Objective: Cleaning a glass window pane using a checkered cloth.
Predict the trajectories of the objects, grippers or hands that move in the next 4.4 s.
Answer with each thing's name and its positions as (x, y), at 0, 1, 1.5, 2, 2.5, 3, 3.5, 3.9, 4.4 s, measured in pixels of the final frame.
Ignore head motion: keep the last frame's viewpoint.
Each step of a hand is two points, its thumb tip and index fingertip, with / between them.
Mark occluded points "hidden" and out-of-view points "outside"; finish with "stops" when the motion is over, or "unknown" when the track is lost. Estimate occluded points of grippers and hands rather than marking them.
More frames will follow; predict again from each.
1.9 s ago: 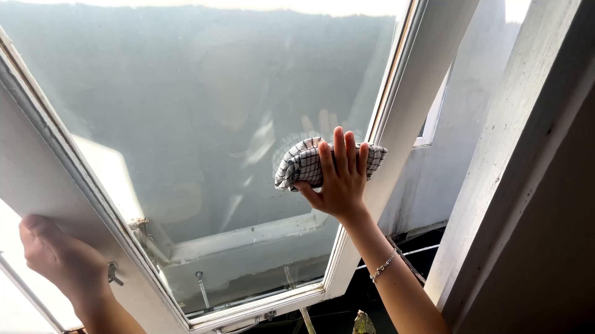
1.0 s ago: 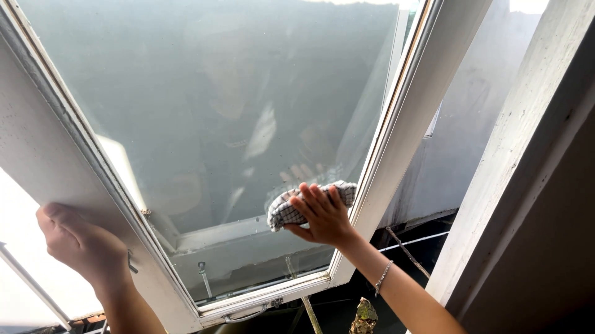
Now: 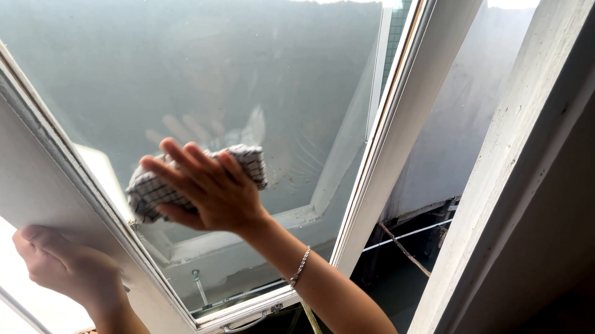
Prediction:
black and white checkered cloth: (193, 182) (327, 162) (327, 169) (331, 178) (311, 214) (205, 247) (221, 178) (315, 162) (334, 177)
left hand: (23, 238)/(58, 247) (26, 242)/(65, 263) (21, 243)/(65, 262) (20, 238)/(56, 240) (21, 239)/(60, 240) (22, 243)/(62, 242) (16, 250)/(62, 257) (23, 247)/(66, 254) (23, 245)/(64, 254)
right hand: (157, 205)/(148, 165) (308, 177)/(331, 139) (308, 185)/(331, 149) (312, 193)/(334, 159) (292, 230)/(306, 201) (177, 267)/(173, 239) (187, 200)/(185, 156) (292, 187)/(295, 145) (312, 197)/(322, 162)

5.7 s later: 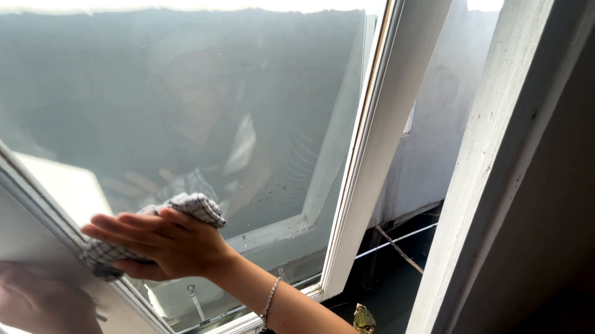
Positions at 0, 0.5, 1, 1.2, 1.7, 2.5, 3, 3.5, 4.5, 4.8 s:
black and white checkered cloth: (153, 234) (240, 148) (313, 173) (313, 194) (284, 239) (156, 218) (242, 146) (307, 155) (244, 263) (155, 269)
right hand: (111, 259)/(84, 235) (205, 164)/(209, 116) (291, 190)/(308, 151) (293, 211)/(308, 176) (262, 259)/(270, 229) (106, 245)/(99, 201) (206, 164)/(222, 106) (288, 170)/(313, 126) (219, 281)/(226, 251) (119, 290)/(111, 258)

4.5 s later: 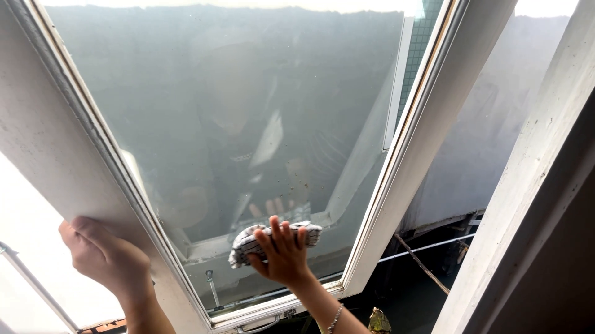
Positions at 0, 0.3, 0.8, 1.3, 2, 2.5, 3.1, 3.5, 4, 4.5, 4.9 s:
black and white checkered cloth: (273, 242) (199, 235) (244, 155) (318, 141) (351, 186) (250, 214) (216, 164) (278, 145) (341, 173) (351, 191) (333, 206)
left hand: (69, 227)/(99, 231) (67, 227)/(97, 230) (72, 226)/(101, 232) (68, 227)/(98, 233) (64, 228)/(97, 235) (72, 229)/(103, 232) (81, 227)/(109, 234) (73, 230)/(103, 237) (70, 229)/(97, 231) (73, 228)/(104, 238) (76, 228)/(110, 237)
right hand: (249, 256)/(259, 229) (168, 250)/(165, 220) (203, 170)/(199, 127) (289, 152)/(298, 107) (329, 197)/(340, 164) (221, 229)/(216, 197) (174, 185)/(158, 142) (243, 161)/(246, 114) (319, 185)/(333, 148) (332, 201)/(350, 169) (313, 215)/(329, 185)

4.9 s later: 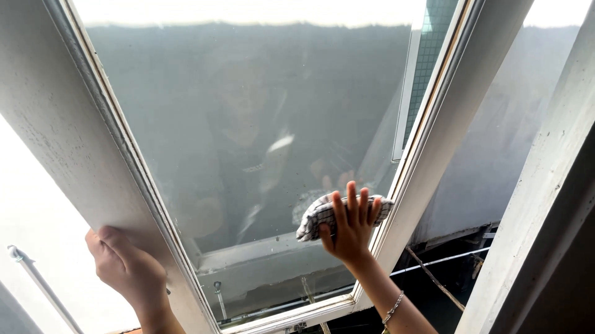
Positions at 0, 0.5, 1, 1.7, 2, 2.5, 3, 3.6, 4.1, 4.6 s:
black and white checkered cloth: (342, 215) (249, 233) (244, 173) (363, 180) (355, 212) (278, 253) (225, 178) (371, 158) (353, 213) (262, 257)
left hand: (95, 236)/(125, 245) (92, 236)/(119, 240) (88, 237)/(116, 244) (87, 235)/(113, 243) (87, 235)/(114, 242) (86, 234)/(113, 241) (86, 237)/(108, 236) (87, 236)/(109, 246) (87, 235)/(110, 240) (87, 233)/(112, 240)
right hand: (322, 224)/(338, 194) (217, 246)/(223, 213) (205, 186)/(206, 143) (343, 191)/(358, 156) (334, 221)/(350, 191) (247, 273)/(248, 245) (177, 199)/(167, 163) (345, 165)/(369, 123) (331, 224)/(352, 190) (231, 275)/(229, 249)

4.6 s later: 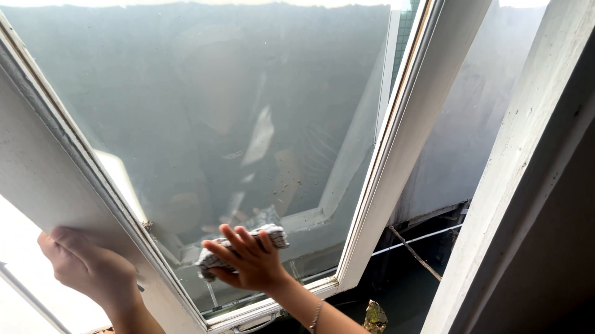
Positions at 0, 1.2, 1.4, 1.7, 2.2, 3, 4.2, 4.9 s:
black and white checkered cloth: (242, 250) (343, 185) (325, 209) (263, 253) (206, 240) (340, 158) (279, 253) (201, 192)
left hand: (48, 237)/(80, 242) (49, 238)/(78, 243) (48, 238)/(78, 245) (47, 239)/(77, 245) (45, 241)/(76, 247) (42, 242)/(73, 245) (43, 241)/(75, 245) (41, 241)/(71, 251)
right hand: (211, 269)/(207, 244) (318, 197)/(334, 162) (305, 219)/(322, 188) (236, 267)/(242, 239) (169, 263)/(160, 231) (318, 168)/(337, 128) (256, 269)/(260, 244) (158, 215)/(144, 187)

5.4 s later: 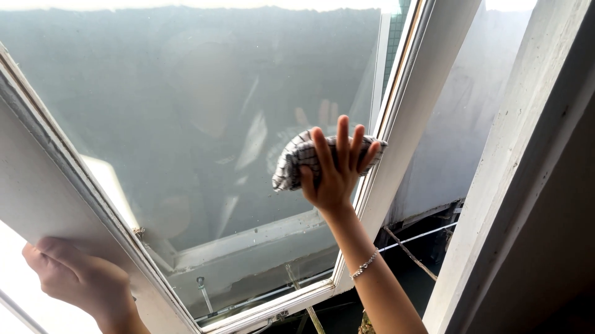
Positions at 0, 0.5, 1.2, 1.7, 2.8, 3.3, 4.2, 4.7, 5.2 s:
black and white checkered cloth: (326, 159) (328, 203) (230, 261) (196, 223) (330, 187) (291, 234) (237, 163) (317, 157) (323, 194)
left hand: (35, 248)/(65, 255) (35, 246)/(66, 250) (30, 248)/(64, 256) (28, 250)/(62, 254) (23, 250)/(58, 254) (23, 250)/(59, 255) (16, 254)/(52, 257) (14, 253)/(50, 257) (10, 253)/(53, 260)
right hand: (302, 168)/(318, 130) (308, 214)/(319, 184) (202, 278)/(198, 253) (151, 247)/(138, 215) (311, 198)/(325, 165) (264, 250)/(274, 219) (186, 183)/(195, 133) (288, 166)/(309, 124) (298, 206)/(317, 171)

